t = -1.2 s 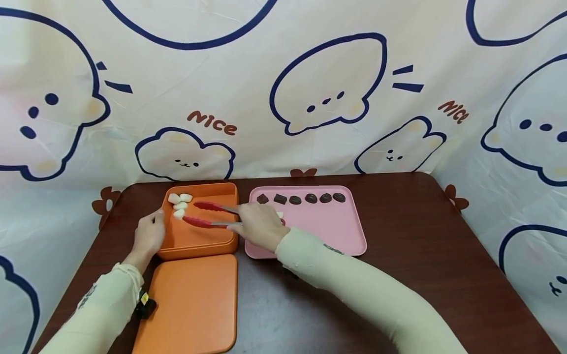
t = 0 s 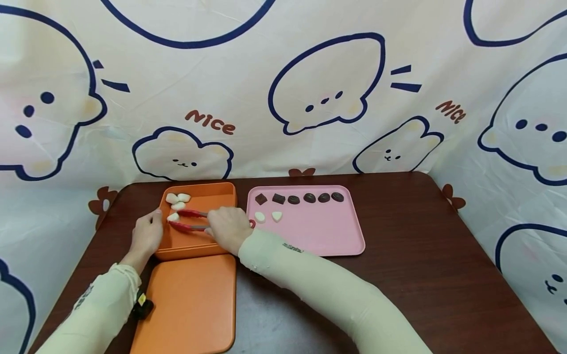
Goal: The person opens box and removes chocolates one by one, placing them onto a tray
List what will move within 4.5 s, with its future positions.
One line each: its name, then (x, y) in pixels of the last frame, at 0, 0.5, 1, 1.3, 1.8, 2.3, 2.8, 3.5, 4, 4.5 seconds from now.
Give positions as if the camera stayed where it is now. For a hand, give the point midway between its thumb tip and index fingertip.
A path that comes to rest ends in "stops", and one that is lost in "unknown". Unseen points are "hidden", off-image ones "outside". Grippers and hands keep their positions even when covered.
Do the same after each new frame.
red-tipped metal tongs: (209, 221) (217, 218) (229, 217) (240, 217) (259, 217) (282, 217) (305, 220) (335, 226) (339, 230) (338, 231)
white heart-shaped chocolate: (174, 216) (179, 213) (187, 209) (195, 208) (211, 206) (234, 202) (256, 202) (290, 208) (295, 213) (295, 216)
right hand: (205, 229) (214, 226) (226, 226) (237, 223) (256, 225) (278, 223) (300, 224) (331, 232) (336, 237) (336, 238)

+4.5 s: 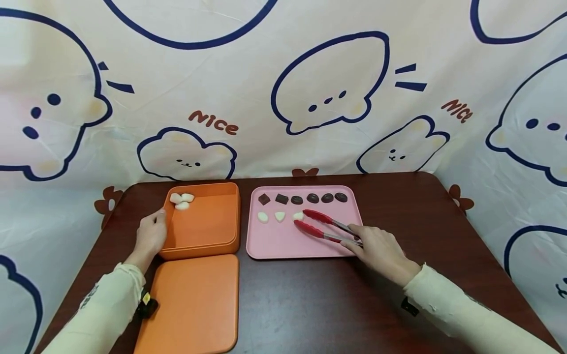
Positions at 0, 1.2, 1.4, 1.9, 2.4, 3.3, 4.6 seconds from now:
red-tipped metal tongs: (341, 232) (330, 222) (320, 222) (300, 218) (278, 216) (239, 215) (212, 212)
right hand: (340, 238) (325, 229) (315, 229) (296, 224) (275, 220) (237, 223) (208, 220)

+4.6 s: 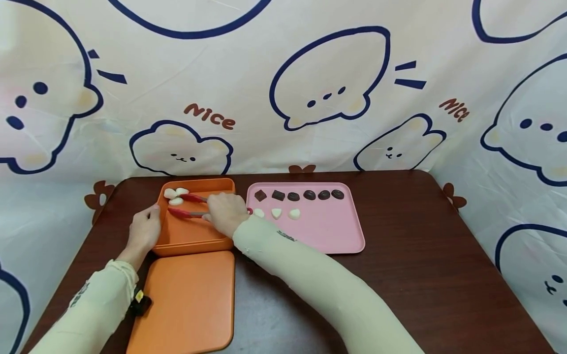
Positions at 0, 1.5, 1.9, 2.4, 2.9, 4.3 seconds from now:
red-tipped metal tongs: (207, 208) (219, 213) (228, 214) (240, 215) (258, 215) (317, 223)
white oval chocolate: (175, 202) (179, 205) (181, 205) (189, 205) (206, 202) (267, 202)
right hand: (204, 216) (217, 222) (223, 223) (236, 221) (255, 225) (314, 229)

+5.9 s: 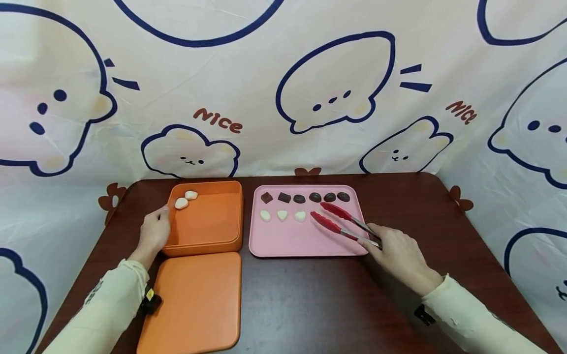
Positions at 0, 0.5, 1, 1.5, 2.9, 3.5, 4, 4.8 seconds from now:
red-tipped metal tongs: (358, 230) (335, 222) (278, 215) (248, 207) (225, 202) (224, 203) (232, 205) (253, 212)
white teardrop chocolate: (190, 195) (190, 195) (190, 195) (190, 195) (190, 195) (189, 194) (190, 192) (206, 196)
right hand: (357, 235) (332, 226) (273, 217) (243, 209) (219, 206) (220, 210) (228, 212) (249, 220)

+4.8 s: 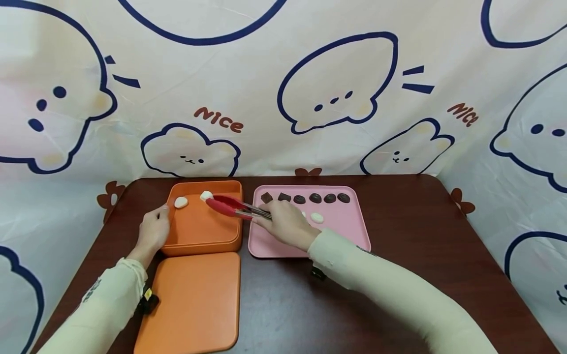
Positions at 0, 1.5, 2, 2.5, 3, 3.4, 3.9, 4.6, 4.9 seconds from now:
red-tipped metal tongs: (253, 212) (316, 225) (345, 228) (364, 230) (373, 237) (374, 235) stops
white teardrop chocolate: (206, 196) (267, 198) (297, 201) (320, 203) (329, 213) (330, 214) (333, 212) (334, 212) (334, 217)
right hand: (249, 220) (313, 232) (343, 235) (363, 235) (373, 242) (374, 242) (379, 236) stops

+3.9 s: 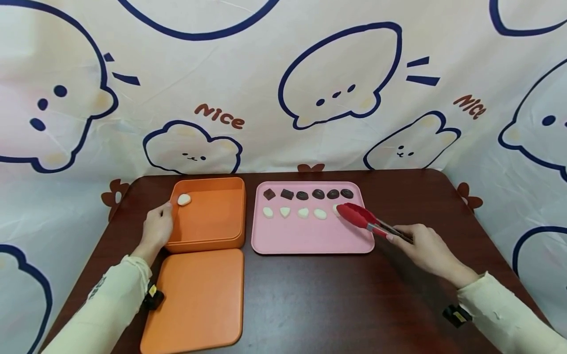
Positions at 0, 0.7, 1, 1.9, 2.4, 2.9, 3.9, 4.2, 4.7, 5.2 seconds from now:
red-tipped metal tongs: (381, 227) (378, 227) (379, 229) (368, 223) (349, 220) (326, 218) (270, 217) (258, 214) (241, 208) (223, 207)
right hand: (383, 233) (378, 232) (379, 234) (368, 228) (349, 225) (322, 227) (267, 226) (256, 222) (236, 214) (219, 208)

